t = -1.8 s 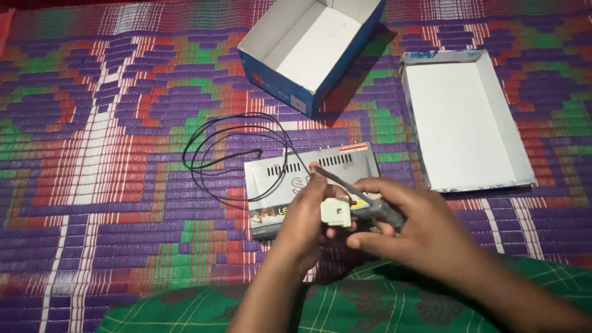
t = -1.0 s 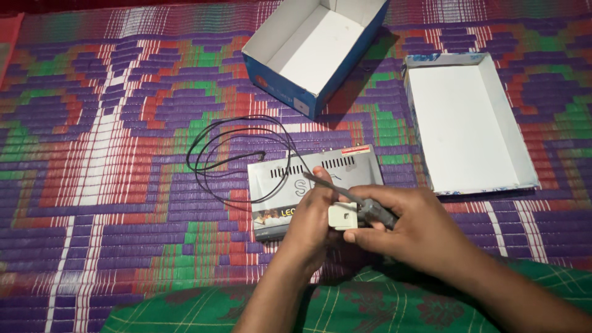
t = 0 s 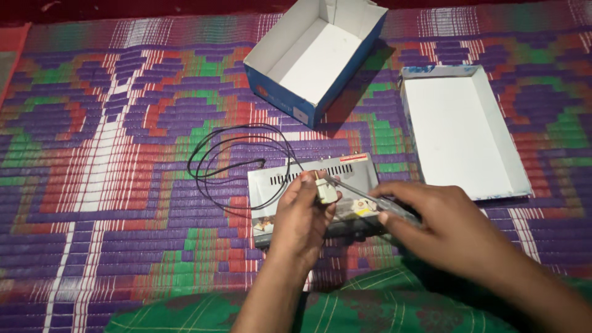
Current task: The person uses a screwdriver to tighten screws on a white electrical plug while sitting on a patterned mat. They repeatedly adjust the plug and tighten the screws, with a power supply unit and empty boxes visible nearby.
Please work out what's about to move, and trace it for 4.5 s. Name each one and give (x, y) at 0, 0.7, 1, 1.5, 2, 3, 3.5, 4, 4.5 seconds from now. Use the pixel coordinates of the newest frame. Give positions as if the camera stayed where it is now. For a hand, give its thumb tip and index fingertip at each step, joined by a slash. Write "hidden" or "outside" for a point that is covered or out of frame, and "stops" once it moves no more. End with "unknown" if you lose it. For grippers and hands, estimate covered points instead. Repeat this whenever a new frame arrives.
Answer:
white electrical plug: (326, 191) (325, 196) (328, 197) (324, 193) (323, 195) (326, 198) (336, 208) stops
gray-handled screwdriver: (381, 203) (391, 206) (393, 211) (392, 201) (388, 205) (396, 213) (407, 205) (411, 207) (407, 211)
left hand: (308, 175)/(322, 175) (302, 171)/(327, 180) (308, 172)/(329, 183) (300, 169)/(324, 184) (300, 168)/(325, 183) (286, 175)/(335, 188) (297, 172)/(346, 201) stops
right hand: (381, 222)/(373, 195) (395, 221)/(386, 194) (402, 227)/(385, 201) (420, 227)/(393, 195) (404, 222)/(379, 199) (405, 232)/(393, 212) (434, 220)/(403, 202) (434, 225)/(411, 200) (437, 231)/(407, 208)

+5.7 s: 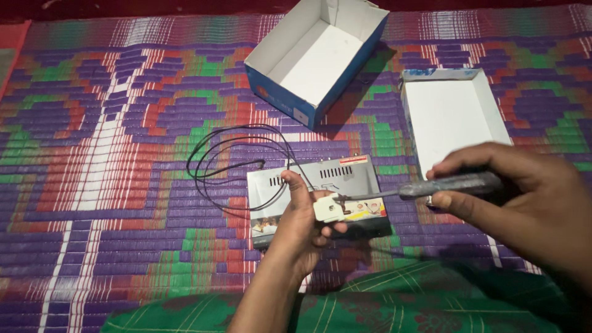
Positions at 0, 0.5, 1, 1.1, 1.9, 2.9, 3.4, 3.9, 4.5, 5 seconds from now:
gray-handled screwdriver: (411, 191) (402, 191) (400, 193) (398, 192) (408, 198) (414, 191) (408, 195) (401, 198) (404, 196) (408, 188)
left hand: (285, 173)/(339, 200) (281, 172)/(336, 200) (283, 173)/(337, 201) (283, 173)/(336, 201) (289, 176)/(344, 211) (289, 175)/(347, 208) (290, 175)/(344, 207) (287, 175)/(339, 204) (288, 175)/(342, 207) (286, 172)/(337, 199)
right hand: (449, 204)/(447, 177) (437, 195)/(438, 171) (436, 194)/(432, 172) (442, 192)/(437, 168) (475, 197)/(451, 180) (457, 165)/(459, 163) (441, 183)/(466, 183) (430, 196)/(442, 174) (447, 197)/(446, 166) (458, 171)/(456, 151)

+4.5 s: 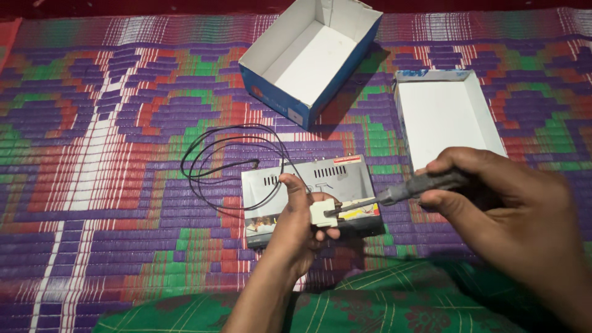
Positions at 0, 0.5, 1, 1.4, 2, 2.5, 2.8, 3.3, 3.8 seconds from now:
gray-handled screwdriver: (396, 194) (400, 186) (402, 179) (394, 185) (395, 188) (398, 191) stops
left hand: (282, 175)/(335, 206) (279, 172)/(331, 198) (277, 170)/(324, 197) (276, 171)/(326, 203) (274, 174)/(327, 208) stops
right hand: (438, 195)/(437, 165) (448, 169)/(446, 150) (458, 156)/(454, 156) (443, 168)/(438, 154) (447, 173)/(439, 152) (450, 172)/(441, 155) (448, 175)/(441, 156) (451, 175)/(445, 157) (452, 177)/(447, 161)

